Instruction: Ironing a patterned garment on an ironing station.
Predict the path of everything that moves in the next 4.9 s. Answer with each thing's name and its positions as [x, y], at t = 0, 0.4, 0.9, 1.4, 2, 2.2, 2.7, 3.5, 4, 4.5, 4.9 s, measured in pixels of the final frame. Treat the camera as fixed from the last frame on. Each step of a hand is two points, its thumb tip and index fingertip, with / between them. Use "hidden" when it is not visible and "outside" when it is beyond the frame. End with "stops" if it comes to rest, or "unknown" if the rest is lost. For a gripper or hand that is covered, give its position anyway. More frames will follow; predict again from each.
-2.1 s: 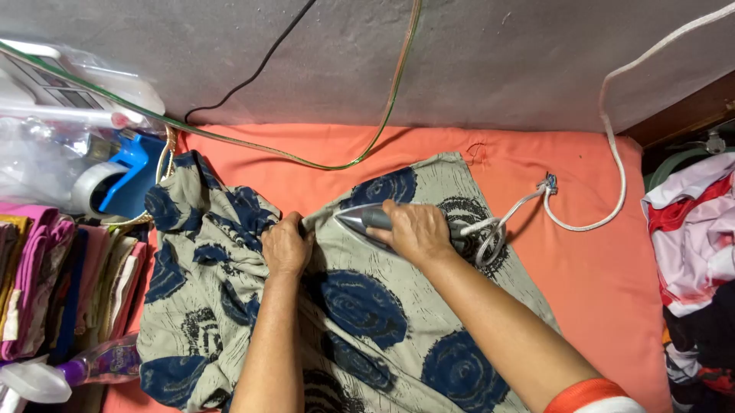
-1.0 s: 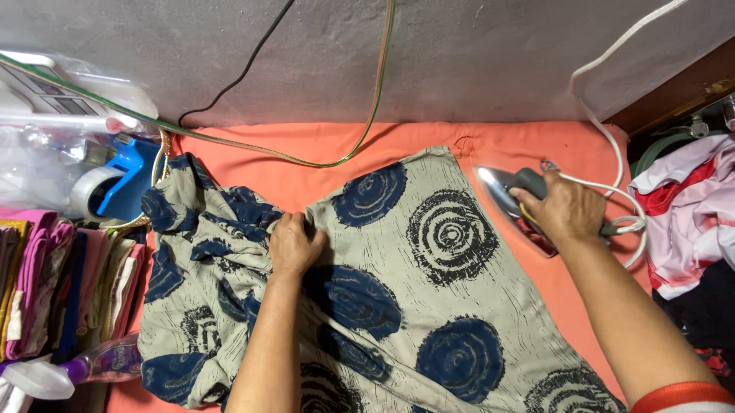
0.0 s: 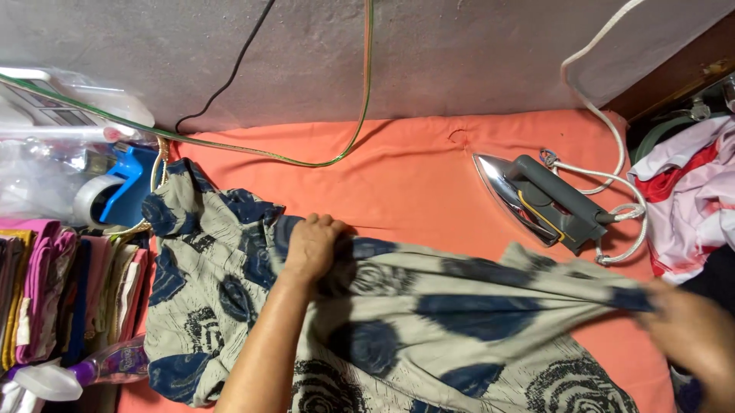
gray corded clothes iron: [540, 202] [540, 202] [540, 202] [545, 195] [553, 277] [521, 281] [504, 223] [488, 276] [491, 285] [493, 301] [475, 300]
gray-green garment with navy circles: [367, 315] [376, 298] [380, 289] [375, 284] [386, 269] [384, 269] [373, 276] [370, 292] [377, 304] [376, 309] [382, 329]
left hand: [339, 249]/[347, 231] [315, 186]/[317, 184] [398, 234]/[401, 210] [440, 197]/[447, 170] [421, 184]/[420, 141] [377, 219]/[381, 180] [325, 241]/[320, 242] [436, 399]/[426, 387] outside outside outside
right hand: [638, 314]/[643, 297] [673, 287]/[679, 281] [552, 218]/[566, 191] [531, 183]/[559, 170] [527, 275]/[556, 262] [492, 280]/[520, 268] [470, 210]/[503, 204] [458, 267]/[494, 260] [465, 270]/[502, 260] [464, 286]/[502, 278] [446, 288]/[481, 280]

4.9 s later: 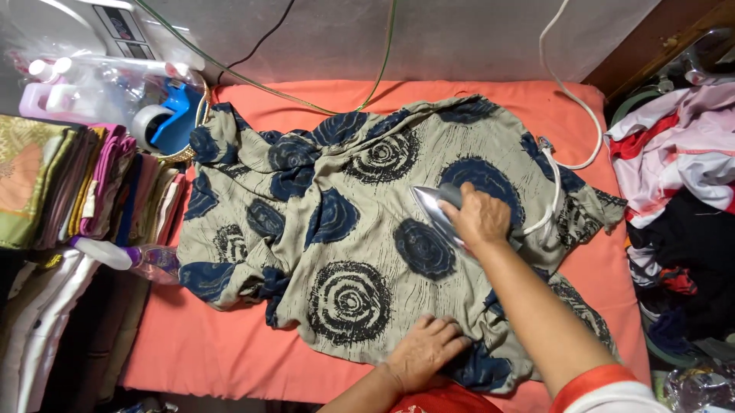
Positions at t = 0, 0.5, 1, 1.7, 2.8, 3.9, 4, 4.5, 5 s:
gray corded clothes iron: [462, 216] [448, 229] [455, 235] [455, 235] [452, 240] [494, 323] [480, 335] [411, 333] [382, 286]
left hand: [449, 386]/[469, 347] [433, 317]/[423, 282] [431, 322]/[425, 285] [420, 312]/[421, 303] [402, 374]/[398, 366] [335, 307]/[333, 283] [333, 309]/[329, 286] [268, 309]/[257, 274] [247, 284]/[250, 264]
right hand: [438, 204]/[468, 199] [429, 221]/[450, 200] [562, 286]/[585, 276] [548, 243]/[553, 235] [428, 229]/[461, 228] [468, 309]/[502, 314] [454, 324]/[487, 325] [383, 344]/[409, 328] [353, 293]/[381, 276]

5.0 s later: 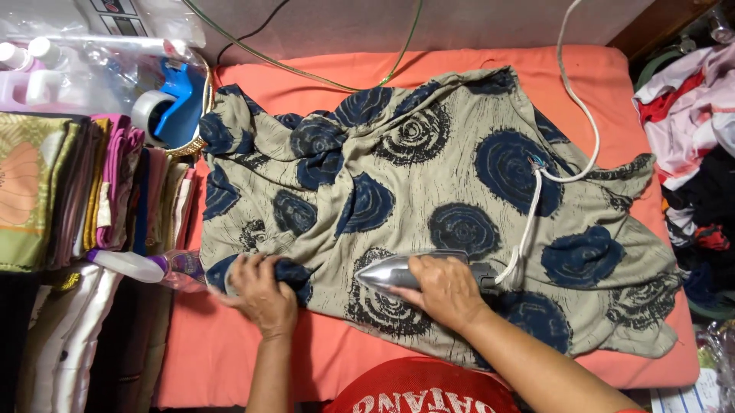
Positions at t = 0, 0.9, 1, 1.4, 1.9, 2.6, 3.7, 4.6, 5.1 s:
gray corded clothes iron: [423, 276] [471, 209] [462, 216] [456, 196] [444, 158] [463, 114] [425, 102] [436, 180] [448, 233]
gray-green garment with navy circles: [417, 216] [411, 209] [408, 209] [404, 212] [399, 201] [400, 187] [402, 196] stops
left hand: [274, 283]/[275, 262] [278, 221]/[269, 216] [283, 218]/[272, 206] [307, 209]/[300, 201] [300, 175]/[290, 158] [268, 95]/[252, 82] [354, 159]/[347, 130] [347, 225]/[357, 190] [381, 278]/[380, 266]
right hand: [391, 285]/[417, 265] [441, 195]/[470, 195] [433, 208]/[460, 203] [426, 186]/[454, 181] [417, 158]/[442, 148] [438, 105]/[464, 104] [402, 93]/[427, 90] [410, 172]/[438, 172] [418, 236]/[444, 225]

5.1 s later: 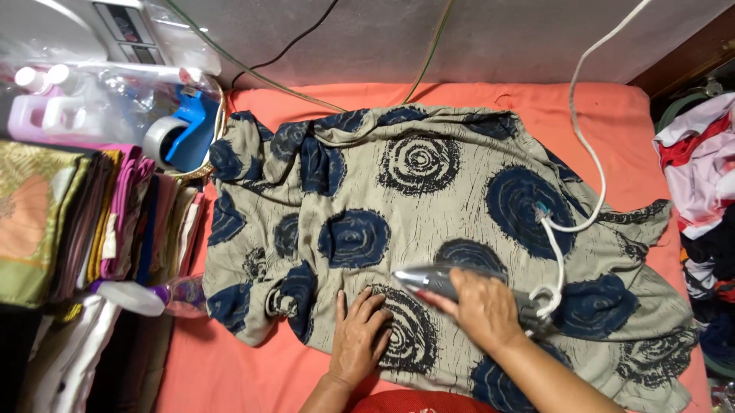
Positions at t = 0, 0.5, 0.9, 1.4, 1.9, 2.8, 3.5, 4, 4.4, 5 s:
gray corded clothes iron: [462, 293] [467, 338] [461, 344] [463, 371] [424, 362] [381, 328] [363, 296] [409, 278] [425, 280] [434, 280]
gray-green garment with navy circles: [416, 241] [423, 239] [419, 242] [426, 244] [421, 253] [418, 248] [418, 256] [417, 252] [413, 251] [419, 255]
left hand: [389, 330]/[388, 316] [369, 365]/[360, 381] [383, 366]/[370, 363] [365, 387]/[356, 378] [313, 354]/[300, 345] [228, 335]/[249, 328] [268, 334]/[272, 317] [345, 345]/[344, 342] [460, 401]/[463, 385] [471, 407]/[471, 399]
right hand: [429, 291]/[458, 280] [434, 342]/[458, 325] [427, 355]/[454, 337] [437, 395]/[453, 368] [400, 392]/[411, 365] [354, 358]/[369, 331] [330, 323]/[346, 297] [375, 290]/[397, 276] [393, 289]/[417, 272] [400, 288]/[423, 270]

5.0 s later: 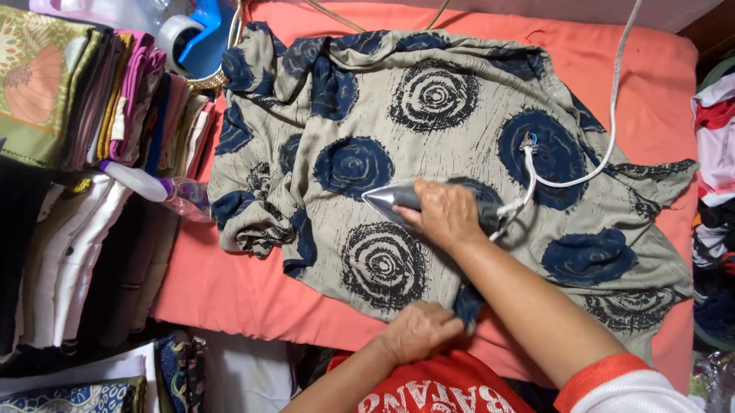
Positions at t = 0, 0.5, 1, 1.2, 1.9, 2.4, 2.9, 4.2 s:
gray corded clothes iron: [430, 206] [493, 234] [480, 217] [448, 226] [413, 208] [408, 147] [402, 146] [422, 61]
gray-green garment with navy circles: [417, 178] [417, 178] [417, 178] [417, 178] [429, 173] [412, 148] [417, 161] [400, 131]
left hand: [450, 329]/[451, 321] [409, 271]/[404, 256] [380, 254]/[368, 225] [372, 246]/[360, 217] [275, 173]/[269, 166] [266, 132]/[242, 115] [291, 120]/[286, 120] [312, 58]/[298, 5]
right hand: [394, 210]/[420, 197] [458, 224]/[490, 220] [444, 210]/[474, 205] [413, 228]/[442, 216] [380, 213]/[405, 201] [378, 142]/[403, 136] [370, 147]/[396, 133] [391, 45]/[420, 40]

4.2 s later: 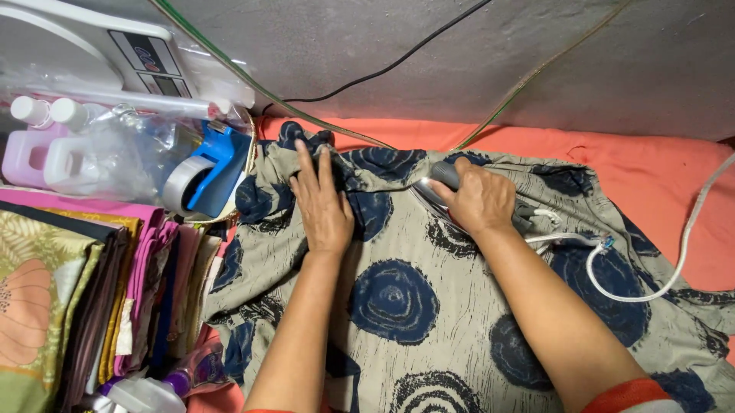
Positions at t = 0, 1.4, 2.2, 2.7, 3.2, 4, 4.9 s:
gray corded clothes iron: [465, 204] [445, 283] [459, 381] outside [388, 399] [451, 404] outside
gray-green garment with navy circles: [459, 310] [462, 320] [473, 332] [473, 324] [483, 369] [471, 321] [478, 330]
left hand: [335, 196]/[322, 149] [369, 341]/[360, 333] [332, 409]/[323, 396] [298, 367]/[289, 352] [268, 402]/[258, 398] [276, 398]/[272, 388] [312, 395]/[308, 385]
right hand: [427, 185]/[460, 179] [409, 286]/[440, 274] [422, 402]/[446, 376] outside outside/[370, 400] outside/[433, 393] outside

